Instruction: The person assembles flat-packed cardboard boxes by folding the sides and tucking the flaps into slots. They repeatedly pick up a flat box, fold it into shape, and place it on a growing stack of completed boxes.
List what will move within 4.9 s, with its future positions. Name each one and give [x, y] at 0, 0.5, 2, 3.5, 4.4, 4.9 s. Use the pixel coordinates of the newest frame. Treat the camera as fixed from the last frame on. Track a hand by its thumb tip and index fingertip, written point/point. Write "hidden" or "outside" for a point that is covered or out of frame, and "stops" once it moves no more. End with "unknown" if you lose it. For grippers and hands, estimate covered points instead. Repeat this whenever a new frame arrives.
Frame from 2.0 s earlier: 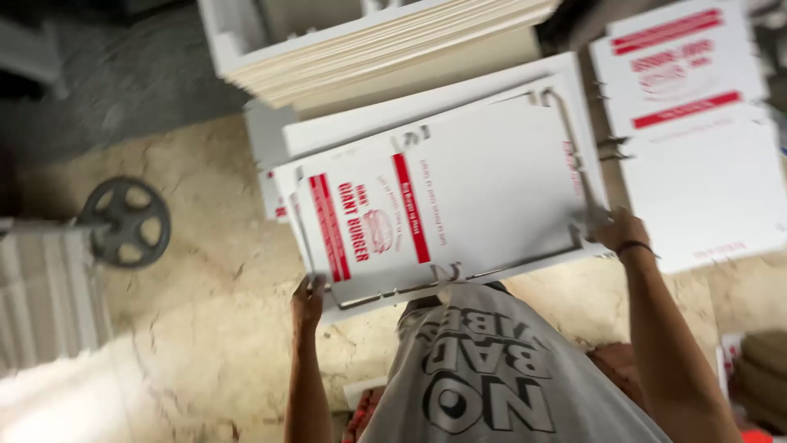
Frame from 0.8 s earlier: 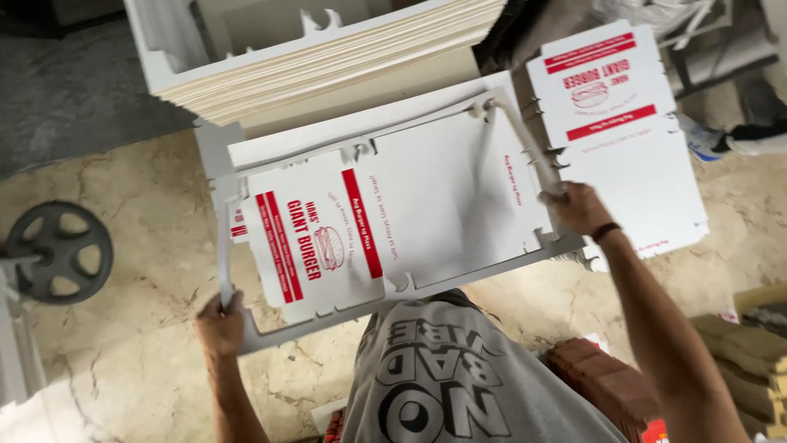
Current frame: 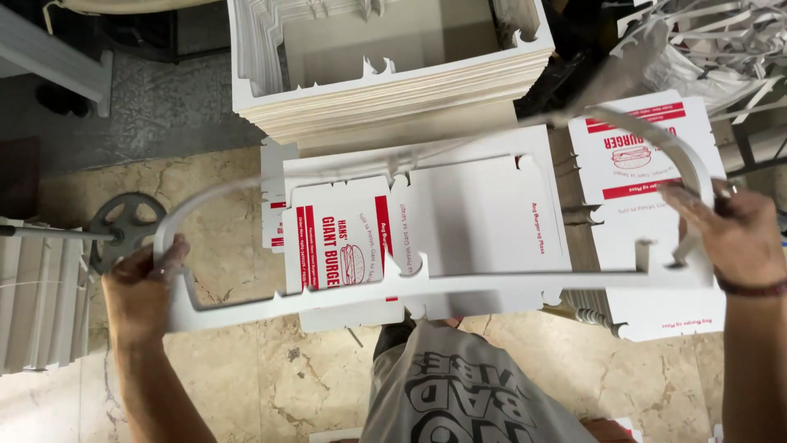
white cardboard offcut frame: [437, 221] [427, 106] [382, 17] stops
bunch of die-cut burger box blanks: [428, 240] [428, 240] [421, 210] [617, 207] [699, 203] [675, 201]
left hand: [186, 244]/[186, 249] [147, 99]/[142, 98] [307, 253]/[281, 245] unknown
right hand: [723, 203]/[713, 191] [699, 10]/[702, 40] [526, 222]/[546, 204] [665, 295]/[664, 293] [718, 322]/[714, 337] [686, 316]/[690, 330]

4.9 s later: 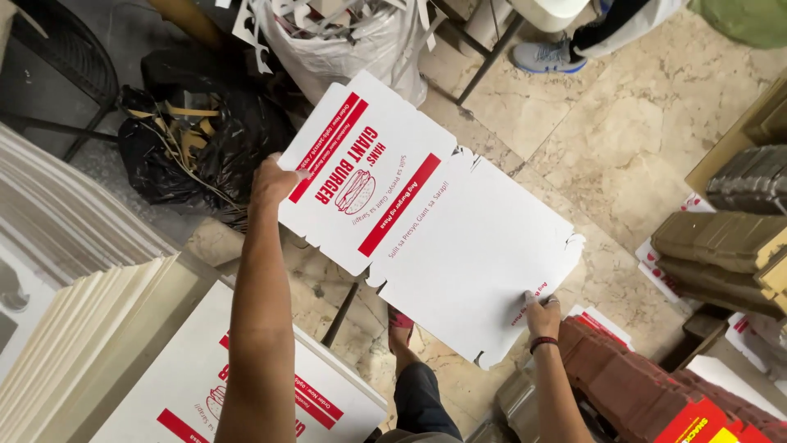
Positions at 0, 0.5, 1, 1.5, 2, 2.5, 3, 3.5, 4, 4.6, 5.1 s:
bunch of die-cut burger box blanks: [428, 221] [418, 240] [417, 254] stops
bunch of printed burger box sheets with borders: [240, 381] [240, 381] outside outside outside outside outside outside outside outside outside
right hand: [528, 293]/[543, 294] [547, 293]/[552, 291] [400, 353]/[408, 328] [348, 399]/[374, 381] [346, 414]/[369, 383] [336, 419]/[358, 383] outside/[350, 404] outside/[401, 429] outside/[390, 432] outside outside

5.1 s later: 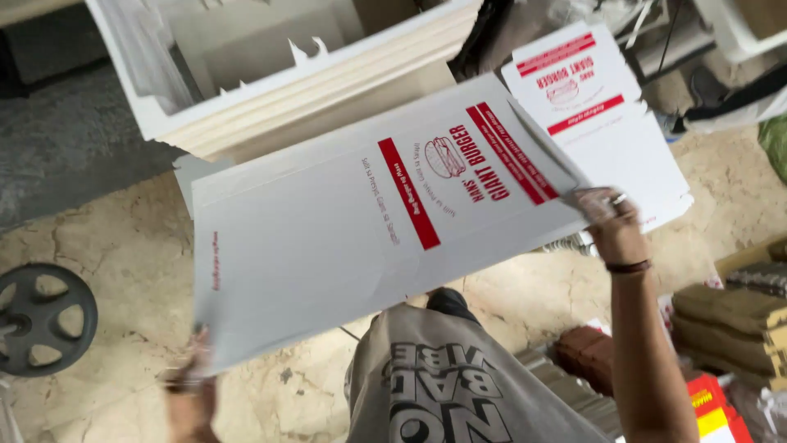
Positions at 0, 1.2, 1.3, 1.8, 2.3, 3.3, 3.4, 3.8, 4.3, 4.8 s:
bunch of printed burger box sheets with borders: [387, 221] [383, 205] [379, 202] [382, 218] [386, 218] [402, 213] [401, 216] [383, 215] [394, 212] [399, 198]
left hand: [209, 351]/[211, 335] [500, 222]/[470, 171] [494, 220]/[470, 168] [448, 142]/[436, 111] [472, 180]/[470, 138] [450, 192]/[462, 153] [447, 190]/[461, 151] [404, 261]/[441, 248] [431, 273]/[450, 256] [417, 266]/[450, 251]
right hand: [583, 208]/[584, 190] [518, 238]/[520, 267] [520, 231]/[523, 264] [508, 190]/[520, 213] [479, 148]/[498, 160] [460, 122]/[459, 110] [469, 110]/[471, 94] [523, 256]/[519, 279] [437, 276]/[441, 289] [428, 281]/[437, 280]

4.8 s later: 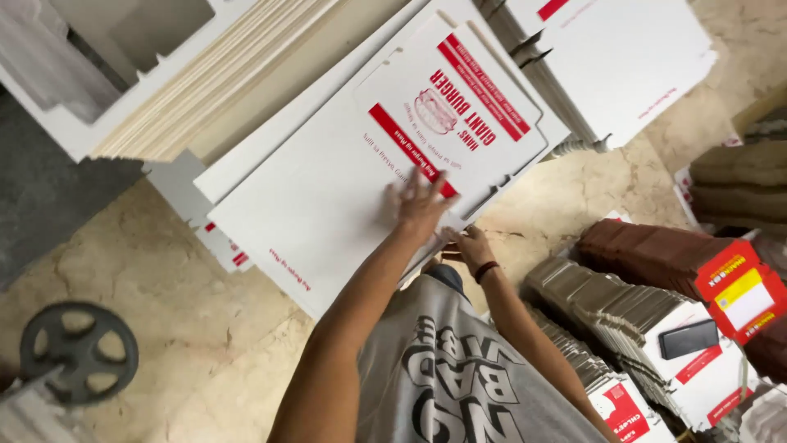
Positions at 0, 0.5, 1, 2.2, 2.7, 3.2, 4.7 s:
bunch of printed burger box sheets with borders: [387, 160] [382, 173] [382, 172] [382, 176] [386, 180] [370, 171] [385, 196]
left hand: [426, 230]/[458, 205] [436, 230]/[452, 189] [430, 228]/[453, 186] [419, 232]/[442, 200] [423, 226]/[442, 197] [344, 277]/[351, 250] [299, 293]/[335, 247]
right hand: [441, 238]/[450, 233] [447, 228]/[448, 232] [436, 226]/[449, 245] [432, 230]/[430, 220] [435, 226]/[439, 208] [451, 240]/[446, 238] [328, 328]/[329, 329]

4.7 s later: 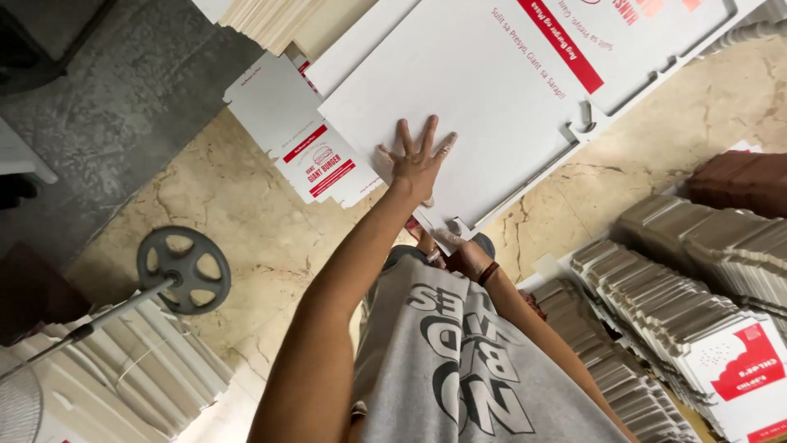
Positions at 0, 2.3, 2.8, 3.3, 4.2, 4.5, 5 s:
bunch of printed burger box sheets with borders: [516, 74] [529, 46] [526, 99] [531, 73] [510, 76] [510, 73] [538, 55]
right hand: [435, 230]/[431, 235] outside outside outside [730, 10]/outside outside outside

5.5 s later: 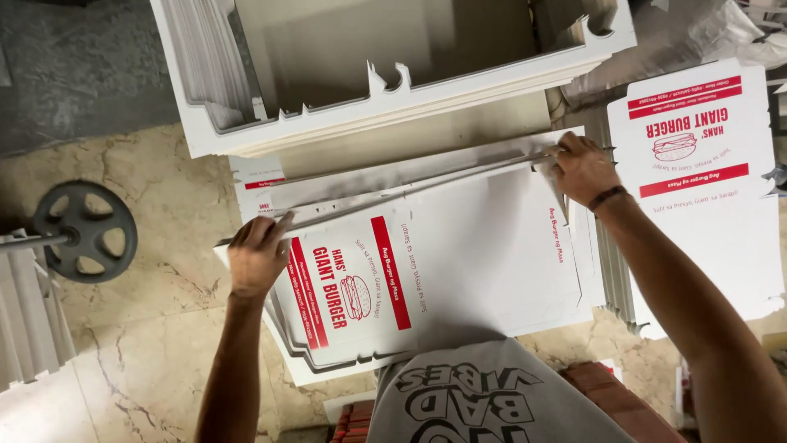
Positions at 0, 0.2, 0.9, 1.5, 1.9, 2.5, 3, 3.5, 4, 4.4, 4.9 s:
bunch of printed burger box sheets with borders: [424, 265] [423, 260] [421, 262] [420, 264] [420, 260] [416, 259] [414, 259] [420, 253] [425, 251] [426, 252] [434, 249]
left hand: [279, 233]/[291, 219] [260, 270]/[267, 253] [301, 218]/[295, 205] [288, 218]/[286, 210] [270, 225]/[265, 217] [261, 223]/[260, 207] [280, 226]/[266, 202] [291, 308]/[274, 298] [301, 336]/[299, 333] [293, 341]/[276, 335] [291, 336]/[287, 350]
right hand: [555, 166]/[553, 157] [593, 193]/[577, 180] [542, 159]/[543, 152] [556, 167]/[551, 157] [551, 160]/[546, 146] [562, 159]/[551, 151] [553, 182]/[566, 139] [566, 254]/[578, 241] [573, 260]/[587, 255] [571, 269]/[581, 268] [581, 261]/[588, 260]

